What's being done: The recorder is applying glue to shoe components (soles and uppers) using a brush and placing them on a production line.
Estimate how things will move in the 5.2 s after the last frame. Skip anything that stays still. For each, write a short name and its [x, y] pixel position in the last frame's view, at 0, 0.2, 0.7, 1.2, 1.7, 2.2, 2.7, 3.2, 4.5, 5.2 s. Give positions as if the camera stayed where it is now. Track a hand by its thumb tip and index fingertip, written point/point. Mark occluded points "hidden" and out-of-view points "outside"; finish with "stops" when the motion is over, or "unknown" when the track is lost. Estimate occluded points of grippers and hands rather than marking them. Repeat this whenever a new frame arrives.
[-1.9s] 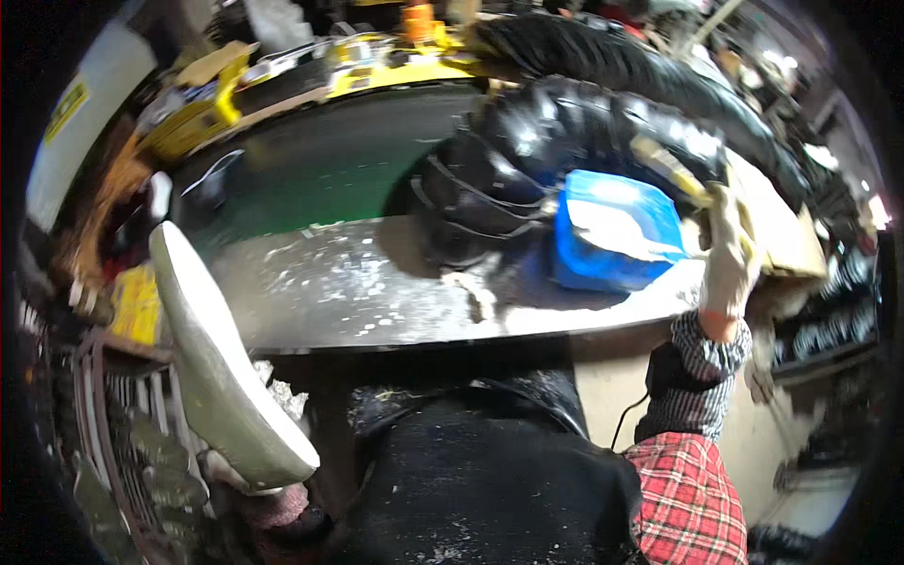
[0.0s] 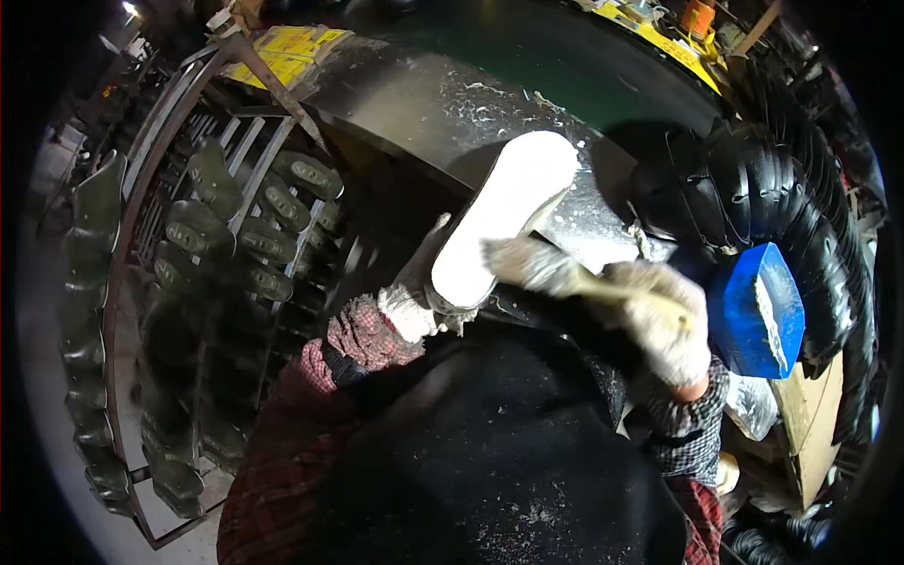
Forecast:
wooden-handled glue brush: [579, 278] [576, 238] [616, 190] [548, 178] [703, 320] [807, 345] [771, 294] [608, 196] [615, 254] [581, 269]
green shoe last with white sole: [501, 219] [508, 236] [501, 232] [471, 132] outside stops
black shoe upper: [657, 195] [657, 195] [657, 195] [657, 195] [657, 195] [625, 141] [474, 164] [454, 153] [493, 80] [463, 11]
left hand: [446, 212]/[494, 225] [453, 225]/[497, 245] [449, 224]/[493, 234] [452, 130]/[456, 127] [598, 160]/[607, 154] [540, 92]/[565, 101] [475, 213]/[487, 192] [451, 203]/[462, 200] [490, 145]/[497, 116] [234, 151]/[214, 153]
right hand: [640, 304]/[615, 271] [615, 256]/[611, 237] [614, 230]/[619, 196] [563, 220]/[553, 185] [709, 363]/[718, 343] [815, 352]/[814, 350] [790, 332]/[791, 319] [662, 191]/[648, 185] [640, 284]/[640, 266] [620, 281]/[611, 275]

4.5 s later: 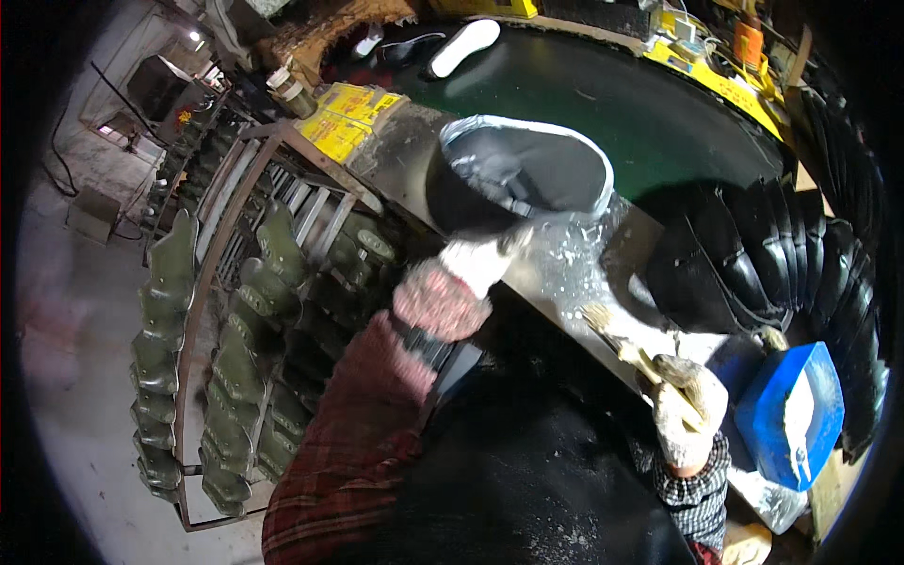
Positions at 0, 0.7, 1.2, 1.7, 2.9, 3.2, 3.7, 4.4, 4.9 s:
wooden-handled glue brush: [636, 359] [602, 370] [607, 393] [840, 442] [581, 291] [532, 384] [510, 414] [613, 312] [767, 454]
black shoe upper: [516, 172] [488, 81] stops
green shoe last with white sole: hidden [280, 224] [279, 255] [503, 232] [526, 304] [532, 299] [528, 295] [497, 185] [501, 53]
small stack of black shoe uppers: hidden hidden hidden hidden hidden hidden hidden [684, 261] [729, 292]
left hand: [525, 232]/[529, 203] [288, 229]/[271, 228] [275, 255]/[295, 228] [405, 299]/[486, 270] [456, 309]/[510, 327] [468, 308]/[517, 317] [462, 307]/[509, 321] [433, 196]/[473, 212] [660, 243]/[661, 259]
right hand: [655, 393]/[661, 370] [636, 387]/[631, 376] [645, 415]/[642, 402] [842, 429]/[843, 426] [608, 299]/[614, 286] [543, 369]/[545, 357] [557, 424]/[555, 403] [617, 367]/[624, 337] [744, 489]/[768, 475]

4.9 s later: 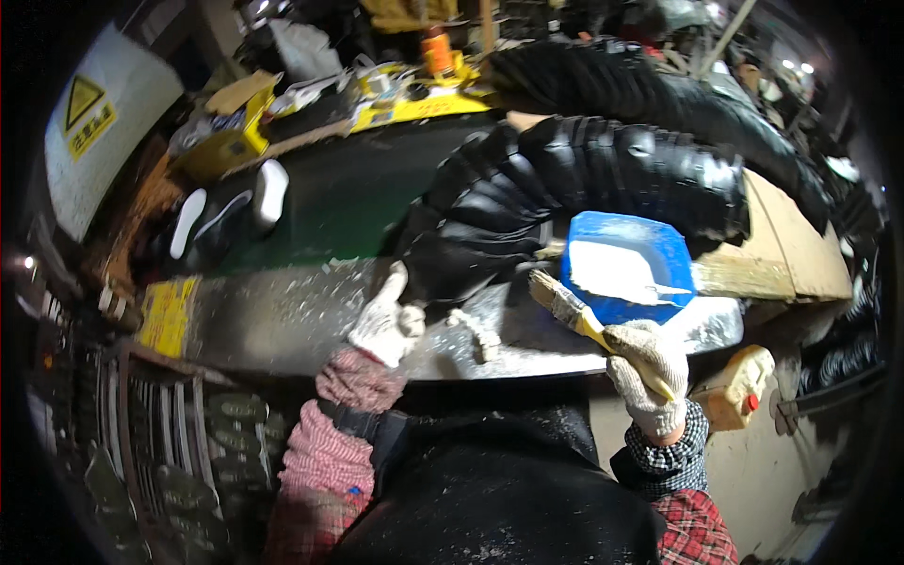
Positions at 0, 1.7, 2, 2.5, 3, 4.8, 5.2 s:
wooden-handled glue brush: [590, 326] [564, 329] [665, 304] [695, 284] [365, 277] [474, 336] [434, 377]
small stack of black shoe uppers: [445, 266] [216, 329] stops
black shoe upper: hidden hidden hidden [343, 345] [352, 363] [240, 231] [240, 231]
left hand: [398, 276]/[409, 286] [183, 302]/[175, 287] [184, 307]/[193, 298] [336, 375]/[339, 385] [352, 391]/[353, 383] [284, 254]/[294, 247] unknown
right hand: [604, 364]/[609, 336] [559, 350]/[566, 318] [665, 314]/[670, 288] [696, 283]/[698, 281] [397, 295]/[388, 280] [510, 337]/[505, 327] [462, 365]/[455, 359]

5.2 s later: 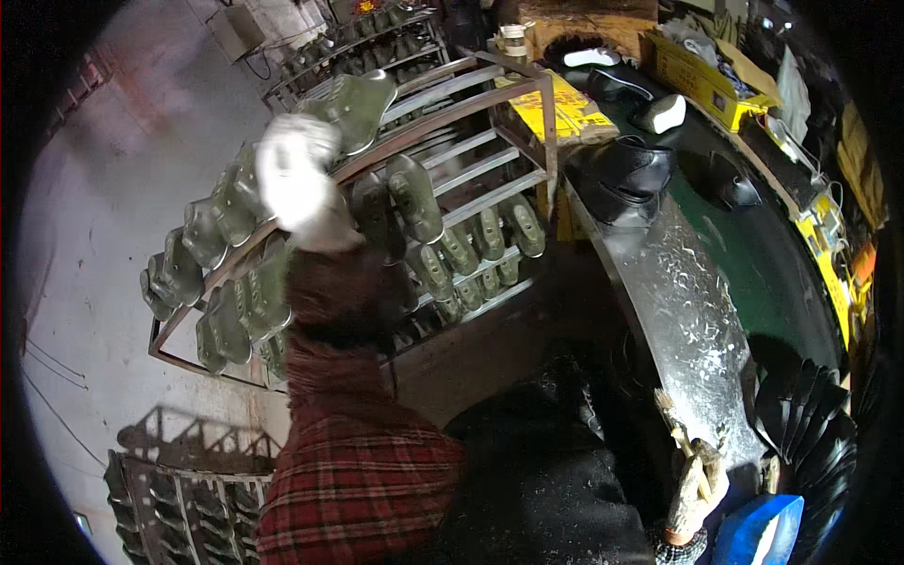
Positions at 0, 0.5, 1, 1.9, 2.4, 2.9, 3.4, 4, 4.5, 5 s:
wooden-handled glue brush: [679, 435] [695, 466] outside [739, 356] [653, 416] [735, 391] [713, 392] [714, 493] outside [789, 506]
green shoe last with white sole: [353, 110] [395, 80] [674, 342] [630, 365] [649, 354] [629, 359] [695, 254] [693, 144] stops
black shoe upper: hidden hidden hidden hidden hidden hidden [632, 163] [729, 178] [694, 315] [675, 355]
left hand: [303, 138]/[320, 129] [349, 92]/[368, 81] [643, 319]/[653, 356] [590, 335]/[616, 377] [624, 326]/[649, 361] [591, 322]/[618, 358] [642, 244]/[657, 262] [686, 239]/[688, 204] [679, 302]/[703, 280] [659, 360]/[651, 370]
right hand: [699, 459]/[698, 448] [703, 493]/[706, 484] [779, 560]/outside [743, 373]/[735, 368] [667, 443]/[673, 418] [741, 406]/[746, 395] [707, 421]/[720, 403] [703, 507]/[720, 496] outside [771, 536]/[784, 527]

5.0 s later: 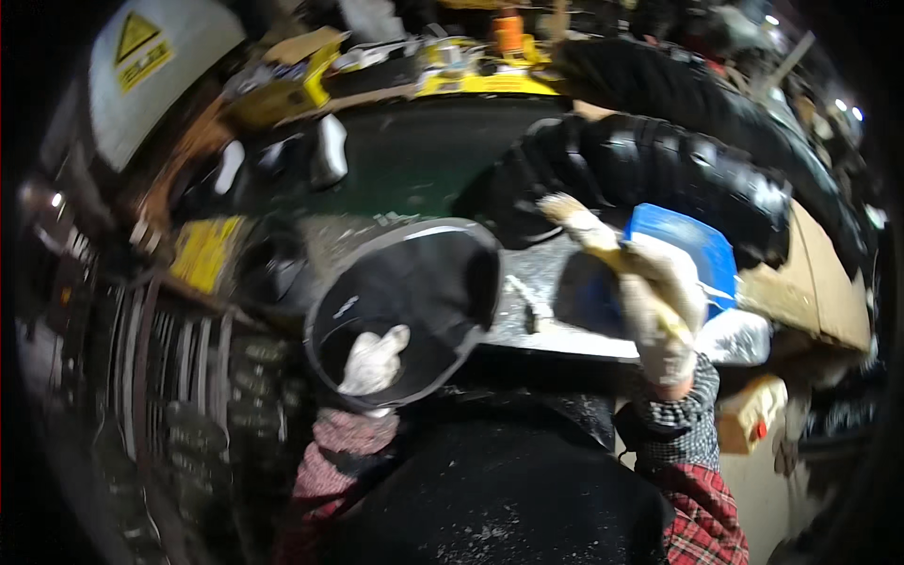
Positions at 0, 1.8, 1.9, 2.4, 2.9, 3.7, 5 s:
wooden-handled glue brush: [605, 250] [531, 320] [530, 311] [469, 341] [530, 320] [605, 279] [441, 350]
black shoe upper: [405, 311] [365, 268] [354, 188] [292, 191] stops
green shoe last with white sole: hidden [116, 461] [116, 461] [116, 461] [113, 406] [407, 352] [374, 343]
left hand: [404, 326]/[406, 340] [381, 288]/[380, 270] [386, 230]/[381, 212] [91, 485]/[85, 485] [115, 442]/[120, 423] [364, 371]/[413, 373] [352, 353]/[391, 360]
right hand: [629, 281]/[631, 258] [556, 333]/[555, 322] [559, 322]/[560, 309] [499, 339]/[497, 328] [580, 328]/[578, 301] [623, 295]/[616, 282] [466, 345]/[455, 337]

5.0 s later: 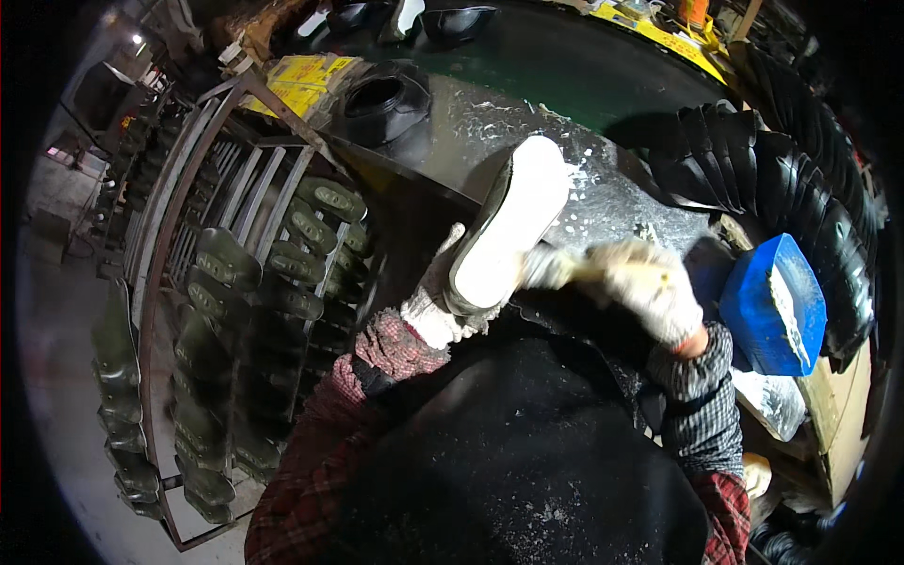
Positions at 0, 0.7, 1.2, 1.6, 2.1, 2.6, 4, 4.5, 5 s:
wooden-handled glue brush: [579, 268] [678, 233] [797, 331] [808, 357] [659, 203] [505, 264] [608, 268] [578, 277] [651, 291]
green shoe last with white sole: [508, 226] [522, 22] stops
black shoe upper: [381, 102] [385, 100] [377, 60] [546, 173] [499, 196] [561, 148] [537, 51] stops
green shoe last with white sole: hidden hidden hidden hidden hidden hidden [97, 386] [120, 366] [113, 214]
left hand: [463, 226]/[507, 253] [372, 87]/[356, 69] [397, 113]/[406, 98] [523, 225]/[532, 208] [487, 221]/[492, 204] [525, 190]/[529, 187] [142, 245]/[128, 238] [114, 345]/[106, 346] [113, 244]/[138, 193]
right hand: [612, 278]/[599, 263] [696, 280]/[697, 256] [822, 331]/[817, 331] [820, 384]/[819, 368] [689, 211]/[681, 196] [535, 288]/[530, 248] [647, 285]/[643, 275] [616, 282]/[609, 275] [663, 314]/[670, 289]

